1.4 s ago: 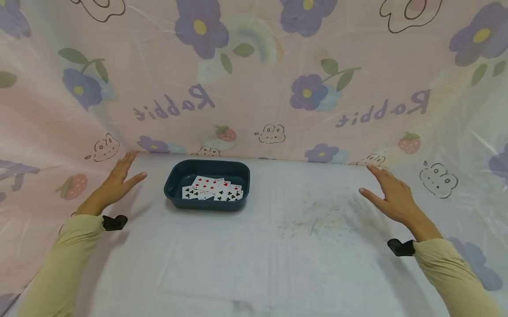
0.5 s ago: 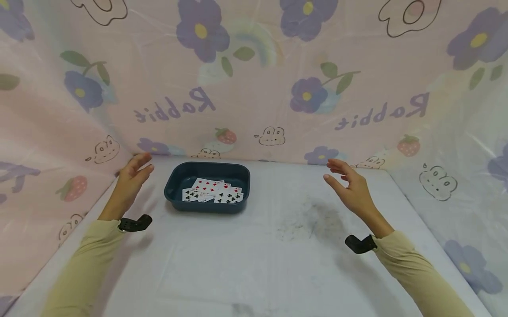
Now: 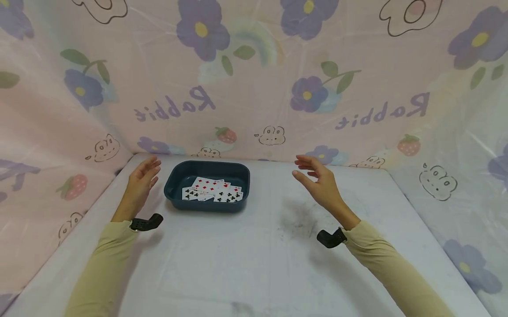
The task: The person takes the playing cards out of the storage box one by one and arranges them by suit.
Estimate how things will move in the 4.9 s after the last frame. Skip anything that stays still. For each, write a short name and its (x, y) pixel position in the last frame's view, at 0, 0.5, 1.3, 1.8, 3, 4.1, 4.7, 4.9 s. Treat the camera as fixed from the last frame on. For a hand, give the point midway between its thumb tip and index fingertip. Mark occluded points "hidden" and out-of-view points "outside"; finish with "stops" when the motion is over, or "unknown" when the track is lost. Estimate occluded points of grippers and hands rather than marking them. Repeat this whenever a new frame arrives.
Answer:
left hand: (159, 161) (164, 166) (172, 173) stops
right hand: (298, 165) (271, 160) (249, 162) (236, 165) (214, 174) (212, 185) stops

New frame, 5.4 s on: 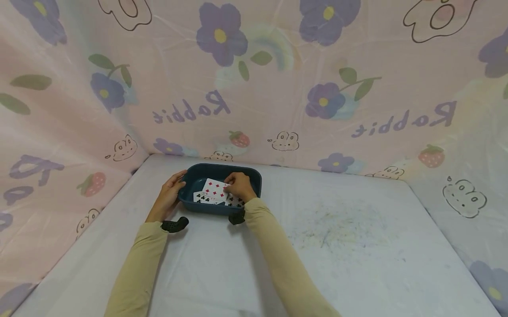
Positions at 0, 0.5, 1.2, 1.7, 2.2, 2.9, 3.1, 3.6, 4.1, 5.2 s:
six of diamonds playing card: (216, 189) (217, 186) (215, 181) (219, 174) (224, 171) (247, 167) (257, 165) (278, 170) (291, 181) (289, 198)
right hand: (226, 187) (225, 183) (223, 179) (226, 175) (232, 175) (254, 172) (264, 171) (286, 176) (301, 185) (299, 198)

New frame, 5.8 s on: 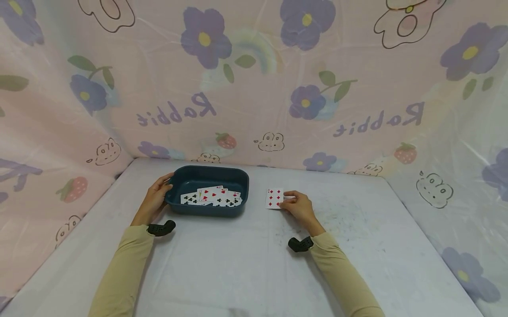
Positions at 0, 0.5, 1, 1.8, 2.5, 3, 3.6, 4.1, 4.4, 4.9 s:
right hand: (284, 200) (285, 202) (286, 198) (268, 183) (237, 185) (229, 191) (223, 197) (226, 199) stops

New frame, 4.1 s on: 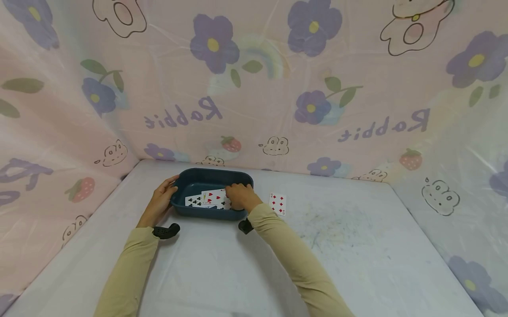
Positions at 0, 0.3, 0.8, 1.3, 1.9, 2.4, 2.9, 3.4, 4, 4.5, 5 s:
seven of clubs playing card: (225, 203) (225, 203) (225, 203) (225, 202) (225, 203) (225, 196) (229, 184) (242, 178) (270, 178) (294, 181) (306, 189)
right hand: (230, 202) (231, 203) (230, 203) (228, 201) (225, 197) (228, 189) (237, 180) (252, 173) (280, 177) (305, 180) (317, 188)

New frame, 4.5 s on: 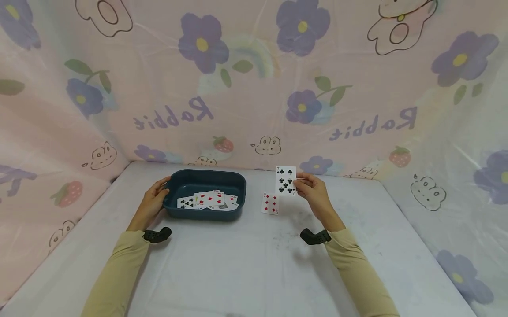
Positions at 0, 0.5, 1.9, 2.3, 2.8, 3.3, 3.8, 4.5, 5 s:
seven of clubs playing card: (286, 180) (298, 187) (294, 206) stops
right hand: (297, 179) (309, 187) (304, 203) (304, 205) (304, 204) (305, 199) (296, 188) (272, 179) (250, 180)

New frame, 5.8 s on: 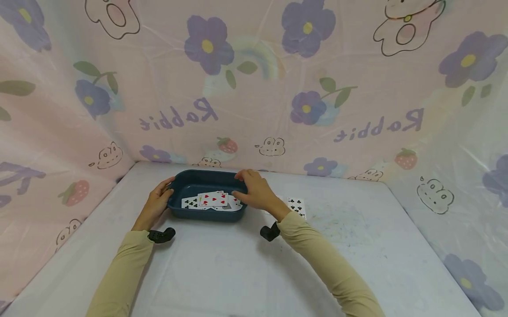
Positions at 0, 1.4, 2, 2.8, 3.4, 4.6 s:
five of hearts playing card: (213, 199) (213, 199) (211, 199) (213, 197) (210, 191) (218, 186)
right hand: (235, 186) (218, 198) (220, 200) (219, 200) (217, 194) (224, 189)

